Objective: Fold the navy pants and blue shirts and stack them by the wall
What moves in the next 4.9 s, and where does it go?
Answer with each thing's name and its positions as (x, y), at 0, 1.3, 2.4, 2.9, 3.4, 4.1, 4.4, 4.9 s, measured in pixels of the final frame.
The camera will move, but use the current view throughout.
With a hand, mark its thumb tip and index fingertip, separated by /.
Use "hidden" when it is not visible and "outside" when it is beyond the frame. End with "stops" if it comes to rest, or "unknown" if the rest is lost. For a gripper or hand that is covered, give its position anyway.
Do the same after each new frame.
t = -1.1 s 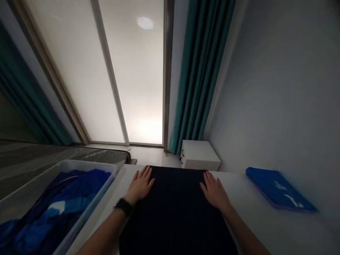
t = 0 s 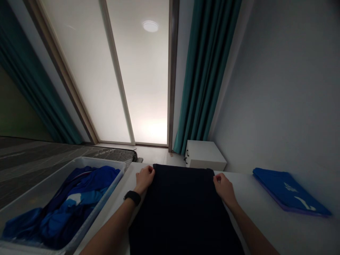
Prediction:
navy pants with paisley lining: (184, 210) (185, 223) (184, 216) (184, 215) (184, 209) (185, 216) (185, 218) (183, 220)
left hand: (153, 171)/(153, 173) (142, 188)/(142, 185) (147, 176)/(147, 176) (147, 176)/(148, 172) (149, 167)/(148, 167) (149, 181)/(146, 182) (145, 180)/(144, 182) (142, 184)/(143, 186)
right hand: (214, 177)/(215, 180) (227, 206)/(229, 211) (220, 183)/(220, 185) (221, 182)/(219, 178) (222, 173)/(222, 171) (224, 190)/(224, 189) (228, 193)/(225, 193) (232, 199)/(226, 200)

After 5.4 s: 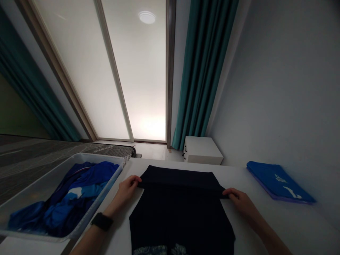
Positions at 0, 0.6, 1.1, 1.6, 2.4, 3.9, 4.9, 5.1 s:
left hand: (139, 181)/(141, 183) (146, 167)/(145, 173) (150, 163)/(149, 169) (149, 161)/(149, 166) (143, 178)/(142, 185) (166, 191)/(167, 193) (177, 195)/(176, 195) (176, 194)/(176, 194)
right hand: (229, 195)/(224, 196) (216, 177)/(216, 181) (213, 170)/(213, 176) (213, 169)/(215, 173) (223, 188)/(220, 184) (205, 197)/(199, 198) (187, 194)/(185, 196) (189, 195)/(186, 195)

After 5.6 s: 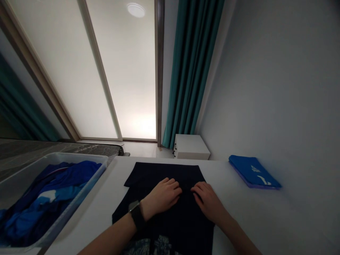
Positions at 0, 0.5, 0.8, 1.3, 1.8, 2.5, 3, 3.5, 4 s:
left hand: (178, 197)/(179, 194) (186, 190)/(188, 189) (185, 188)/(189, 188) (182, 187)/(185, 188) (184, 187)/(185, 187) (135, 183)/(138, 184) (119, 188)/(126, 184) (122, 187)/(125, 187) (124, 189)/(125, 189)
right hand: (196, 193)/(191, 193) (213, 186)/(207, 182) (213, 188)/(206, 183) (213, 191)/(205, 190) (211, 190)/(203, 189) (172, 193)/(167, 195) (146, 189)/(144, 188) (153, 185)/(144, 184) (155, 185)/(149, 186)

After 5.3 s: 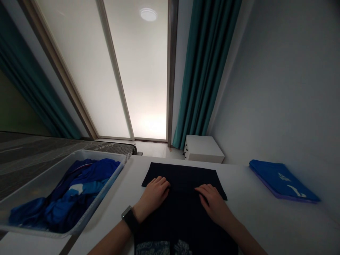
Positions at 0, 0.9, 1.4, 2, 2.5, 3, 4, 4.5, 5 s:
navy pants with paisley lining: (184, 209) (184, 210) (184, 209) (183, 207) (184, 205) (184, 206) (185, 246) stops
left hand: (166, 189)/(169, 189) (167, 190)/(171, 190) (165, 195)/(171, 189) (148, 163)/(150, 163) (153, 163)/(153, 165) (152, 160)/(150, 164) (132, 212)/(132, 212) (127, 233)/(129, 233) (125, 236)/(126, 239)
right hand: (202, 195)/(194, 191) (203, 196)/(194, 191) (204, 201)/(194, 192) (218, 171)/(215, 169) (214, 172)/(213, 172) (218, 169)/(217, 169) (244, 236)/(240, 233) outside/(247, 251) outside

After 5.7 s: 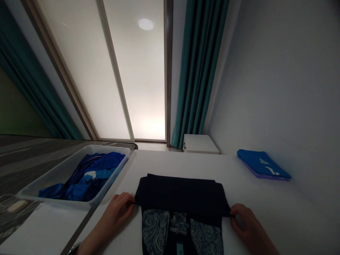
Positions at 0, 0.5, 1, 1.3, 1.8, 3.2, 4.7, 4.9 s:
navy pants with paisley lining: (182, 214) (182, 214) (180, 201) (179, 198) (180, 198) (181, 197) (181, 201) (181, 201)
left hand: (133, 205)/(134, 208) (138, 194)/(137, 201) (145, 171)/(143, 178) (145, 172)/(143, 180) (147, 173)/(146, 179) (145, 183)/(143, 186) (165, 195)/(168, 178) (165, 195)/(168, 177)
right hand: (233, 218)/(232, 217) (233, 206)/(229, 207) (199, 182)/(197, 185) (170, 179)/(167, 181) (154, 175)/(154, 177) (150, 202)/(150, 184) (177, 193)/(178, 179) (186, 192)/(188, 179)

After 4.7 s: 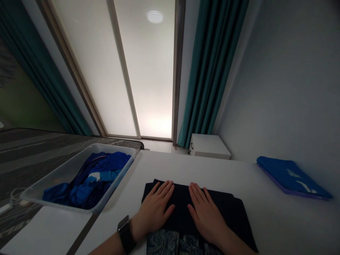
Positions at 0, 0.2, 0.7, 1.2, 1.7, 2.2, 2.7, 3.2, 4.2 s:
left hand: (173, 207)/(177, 187) (174, 207)/(177, 186) (178, 206)/(182, 185) (233, 218)/(232, 197) (235, 228)/(233, 200) (226, 218)/(226, 196) (232, 226)/(231, 202) (206, 216)/(206, 194) (169, 196)/(171, 180)
right hand: (187, 205)/(188, 188) (198, 205)/(199, 188) (218, 200)/(217, 184) (241, 194)/(233, 185) (239, 197)/(235, 190) (229, 215)/(223, 197) (233, 218)/(226, 199) (231, 219)/(226, 200) (207, 205)/(207, 187)

